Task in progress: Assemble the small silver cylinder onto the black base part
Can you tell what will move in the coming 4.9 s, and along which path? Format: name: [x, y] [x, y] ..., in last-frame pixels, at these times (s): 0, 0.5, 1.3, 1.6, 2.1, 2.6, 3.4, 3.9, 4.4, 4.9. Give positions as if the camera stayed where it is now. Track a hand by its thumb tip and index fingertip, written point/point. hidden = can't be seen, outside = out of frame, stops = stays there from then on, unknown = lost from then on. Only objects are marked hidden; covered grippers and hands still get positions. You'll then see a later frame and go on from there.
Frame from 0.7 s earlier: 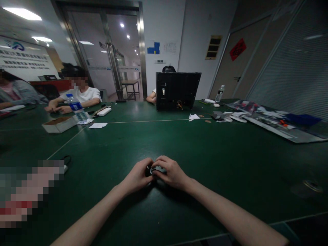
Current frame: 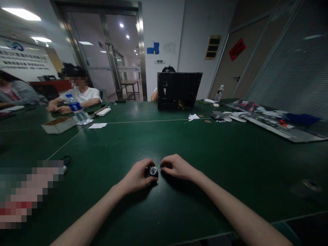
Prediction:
short silver cylinder: [153, 172] [153, 172] [156, 166] [195, 153] [267, 162] [267, 163] [267, 165] stops
tiny metal gear: [161, 169] [162, 171] [163, 171] [163, 171] [163, 171] [163, 171] [157, 166] [155, 163] stops
left hand: [157, 179]/[156, 170] [156, 178]/[156, 169] [157, 186]/[156, 165] [158, 187]/[156, 163] [159, 188]/[158, 165] [159, 188]/[158, 166] [158, 181]/[157, 168] [155, 178]/[157, 166] stops
right hand: [164, 170]/[160, 170] [165, 172]/[160, 166] [156, 173]/[154, 165] [194, 158]/[193, 153] [267, 165]/[267, 164] [246, 155]/[245, 149] [158, 168]/[157, 168] [157, 160]/[155, 164] [157, 161]/[157, 161] [157, 164]/[157, 161]

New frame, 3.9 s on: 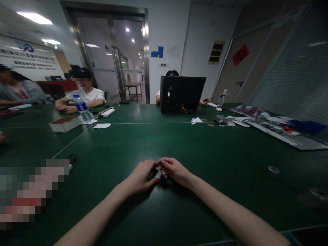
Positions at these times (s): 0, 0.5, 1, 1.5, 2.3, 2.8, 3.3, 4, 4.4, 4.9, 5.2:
right hand: [161, 161]/[158, 166] [161, 163]/[160, 163] [160, 166]/[160, 163] [161, 163]/[158, 164] [160, 169]/[158, 164] [160, 166]/[157, 164] [162, 165]/[161, 164] [160, 167]/[157, 165] [160, 170]/[158, 167] [154, 195]/[152, 193] [204, 171]/[199, 169]

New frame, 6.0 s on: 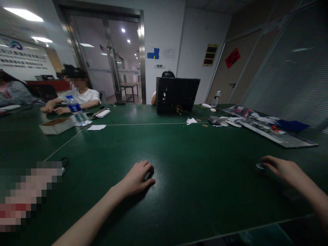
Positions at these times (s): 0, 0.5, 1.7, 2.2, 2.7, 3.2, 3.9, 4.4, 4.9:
long silver cylinder: [291, 193] [291, 193] [219, 174] [159, 180] [161, 178] stops
left hand: [155, 181]/[154, 173] [155, 181]/[155, 172] [155, 181]/[155, 172] [153, 178]/[154, 173] [151, 176]/[152, 172] [149, 176]/[151, 174] [151, 179]/[155, 177] [153, 176]/[155, 173] [152, 176]/[155, 171]
right hand: [266, 164]/[262, 162] [266, 165]/[261, 163] [223, 177]/[217, 166] [162, 193]/[152, 173] [161, 197]/[152, 177] [157, 200]/[150, 179] [156, 197]/[152, 177] [156, 197]/[153, 176] [157, 193]/[153, 176]

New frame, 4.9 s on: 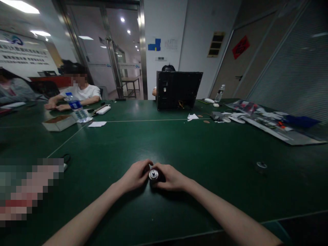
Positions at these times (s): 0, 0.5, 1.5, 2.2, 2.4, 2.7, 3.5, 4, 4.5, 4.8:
long silver cylinder: [154, 176] [155, 175] [157, 168] [159, 168] [159, 168] [160, 166] [156, 170] [157, 170] [158, 166] [158, 169]
left hand: [151, 173]/[154, 168] [151, 164]/[154, 168] [154, 163]/[155, 161] [159, 175]/[161, 159] [156, 172]/[162, 158] [157, 172]/[163, 159] [158, 169]/[161, 168] [156, 165]/[161, 170] [156, 164]/[160, 175] [159, 170]/[160, 168]
right hand: [156, 188]/[152, 172] [156, 186]/[153, 171] [156, 177]/[154, 165] [157, 180]/[157, 161] [158, 182]/[159, 160] [159, 178]/[159, 158] [158, 181]/[157, 159] [157, 183]/[157, 160] [158, 180]/[159, 159] [160, 179]/[157, 161]

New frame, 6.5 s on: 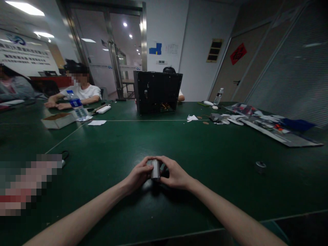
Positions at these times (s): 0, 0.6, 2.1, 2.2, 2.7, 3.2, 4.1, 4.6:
left hand: [154, 167]/[157, 159] [158, 175]/[155, 161] [156, 164]/[160, 165] [157, 163]/[159, 167] [155, 164]/[156, 162] [158, 172]/[156, 162] [156, 171]/[156, 159] [157, 168]/[154, 157]
right hand: [158, 179]/[153, 160] [164, 167]/[154, 164] [157, 179]/[157, 161] [157, 176]/[158, 162] [157, 177]/[159, 159] [158, 178]/[158, 157] [159, 179]/[155, 161] [155, 185]/[156, 161]

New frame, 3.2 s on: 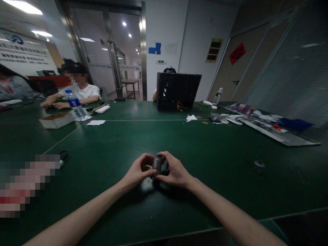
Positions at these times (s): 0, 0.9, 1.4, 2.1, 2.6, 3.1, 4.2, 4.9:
long silver cylinder: [157, 167] [156, 170] [154, 169] [155, 170] [153, 168] [153, 169] [157, 167] [284, 187]
tiny metal gear: hidden hidden hidden [160, 160] [159, 173] [159, 172] hidden [159, 173]
left hand: [158, 172]/[155, 161] [155, 171]/[156, 159] [156, 168]/[153, 157] [157, 179]/[155, 158] [155, 177]/[155, 158] [153, 177]/[155, 168] [158, 177]/[156, 168] [158, 171]/[155, 163]
right hand: [157, 177]/[158, 156] [158, 179]/[154, 160] [154, 184]/[156, 161] [161, 162]/[159, 161] [161, 174]/[158, 172] [161, 175]/[157, 168] [156, 172]/[154, 161] [275, 183]/[284, 184]

